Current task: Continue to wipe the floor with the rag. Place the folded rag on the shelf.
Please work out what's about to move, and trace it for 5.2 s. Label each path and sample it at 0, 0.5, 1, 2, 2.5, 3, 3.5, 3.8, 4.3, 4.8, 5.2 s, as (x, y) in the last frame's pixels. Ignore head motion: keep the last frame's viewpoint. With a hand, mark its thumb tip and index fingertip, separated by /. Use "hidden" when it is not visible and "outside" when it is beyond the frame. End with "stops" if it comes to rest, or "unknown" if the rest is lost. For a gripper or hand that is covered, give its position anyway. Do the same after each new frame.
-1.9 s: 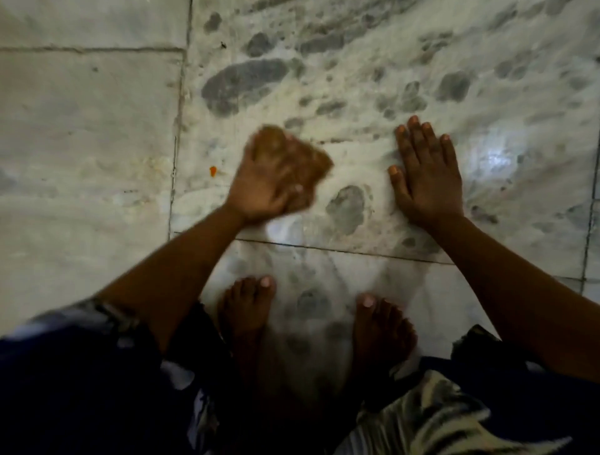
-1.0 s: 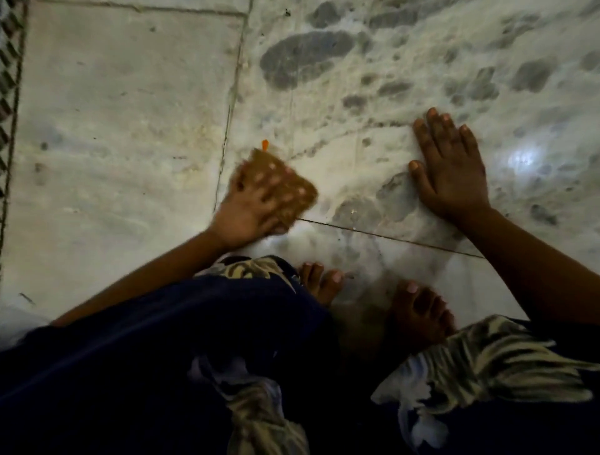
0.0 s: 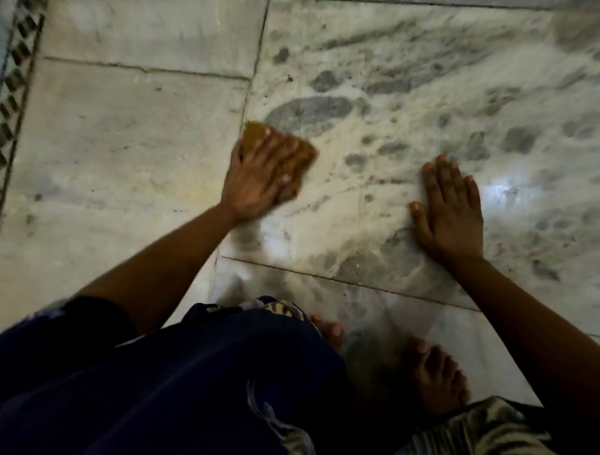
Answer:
mustard-brown patterned rag: (276, 159) (305, 166) (378, 117) (357, 150) (265, 187) (335, 185) (363, 136) (386, 82) hidden hidden hidden
left hand: (291, 175)/(296, 145) (315, 189)/(327, 163) (387, 141)/(390, 118) (369, 177)/(382, 149) (274, 182)/(267, 150) (336, 149)/(346, 141) (361, 94)/(374, 105) (377, 36)/(392, 49) unknown
right hand: (416, 202)/(430, 165) (417, 199)/(430, 164) (416, 200)/(429, 165) (417, 200)/(428, 166) (417, 202)/(428, 164) (442, 184)/(454, 149) (462, 137)/(474, 104) (474, 80)/(473, 58) unknown

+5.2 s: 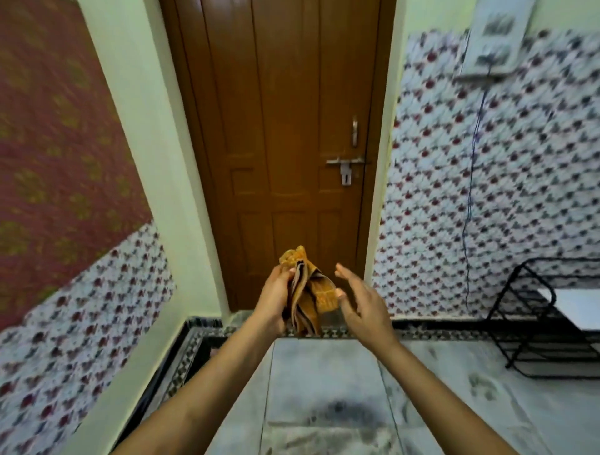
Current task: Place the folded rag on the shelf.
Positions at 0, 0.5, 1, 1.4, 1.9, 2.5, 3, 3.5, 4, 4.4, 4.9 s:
mustard-brown patterned rag: (307, 291) (372, 302) (368, 339) (368, 352) (330, 355) (340, 341) (347, 375) (334, 411) (357, 420) (351, 398) (341, 401)
left hand: (292, 266)/(301, 262) (344, 284)/(350, 282) (342, 289)/(349, 285) (346, 297)/(344, 299) (305, 324)/(305, 313) (262, 374)/(257, 371) (233, 329)/(243, 320) (317, 318)/(319, 307) (343, 328)/(348, 326) (335, 310)/(332, 308) (321, 310)/(320, 313)
right hand: (334, 287)/(335, 263) (383, 266)/(383, 273) (375, 266)/(378, 279) (357, 274)/(356, 281) (356, 256)/(358, 261) (392, 227)/(390, 230) (381, 320)/(384, 326) (350, 368)/(336, 356) (342, 335)/(380, 312) (345, 320)/(341, 312) (337, 319)/(329, 310)

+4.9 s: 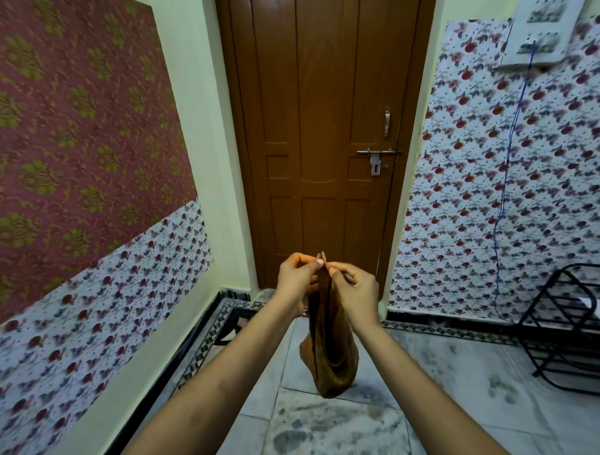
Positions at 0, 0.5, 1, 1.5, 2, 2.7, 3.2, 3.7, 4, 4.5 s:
mustard-brown patterned rag: (329, 331) (323, 326) (307, 299) (268, 275) (282, 273) (282, 292) (289, 291) (315, 309) (316, 323) (318, 328)
left hand: (321, 260)/(319, 262) (322, 258)/(316, 261) (289, 229)/(296, 225) (265, 208)/(270, 198) (268, 211)/(270, 201) (251, 215)/(247, 216) (252, 231)/(247, 232) (267, 248)/(263, 249) (304, 269)/(299, 266) (316, 270)/(315, 262)
right hand: (333, 268)/(328, 261) (322, 275)/(321, 264) (323, 295)/(332, 287) (322, 306)/(317, 301) (280, 303)/(292, 303) (328, 289)/(330, 284) (346, 288)/(340, 296) (368, 259)/(374, 255) (328, 279)/(335, 272) (346, 263)/(341, 256)

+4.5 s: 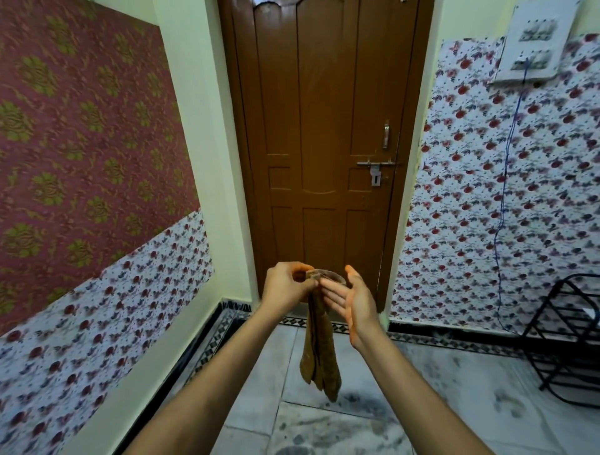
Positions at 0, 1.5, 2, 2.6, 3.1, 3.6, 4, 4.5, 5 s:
mustard-brown patterned rag: (320, 338) (315, 310) (337, 300) (318, 321) (317, 336) (312, 352) (327, 372) (465, 370) outside
left hand: (318, 280)/(317, 272) (317, 244)/(323, 248) (346, 262)/(355, 262) (295, 297)/(297, 297) (302, 315)/(301, 323) (298, 324)/(297, 322) (310, 348)/(309, 348) (440, 346)/(436, 343) (585, 342)/(574, 341)
right hand: (347, 273)/(343, 265) (327, 311)/(327, 307) (351, 299)/(317, 299) (335, 306)/(321, 305) (327, 315)/(323, 322) (328, 339)/(330, 333) (346, 366)/(346, 362) (485, 362)/(482, 356) outside

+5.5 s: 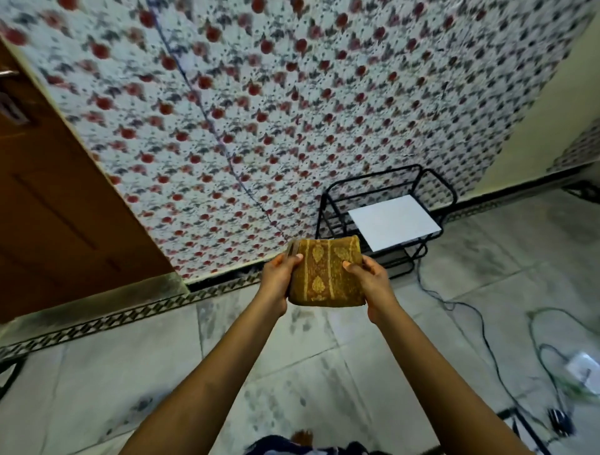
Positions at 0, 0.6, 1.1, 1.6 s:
mustard-brown patterned rag: (326, 272) (416, 189) (418, 179) (393, 206)
left hand: (301, 254)/(301, 253) (398, 182)/(387, 187) (402, 178)/(402, 177) (381, 205)/(383, 202)
right hand: (345, 262)/(345, 255) (431, 178)/(429, 175) (426, 172)/(424, 172) (398, 203)/(396, 205)

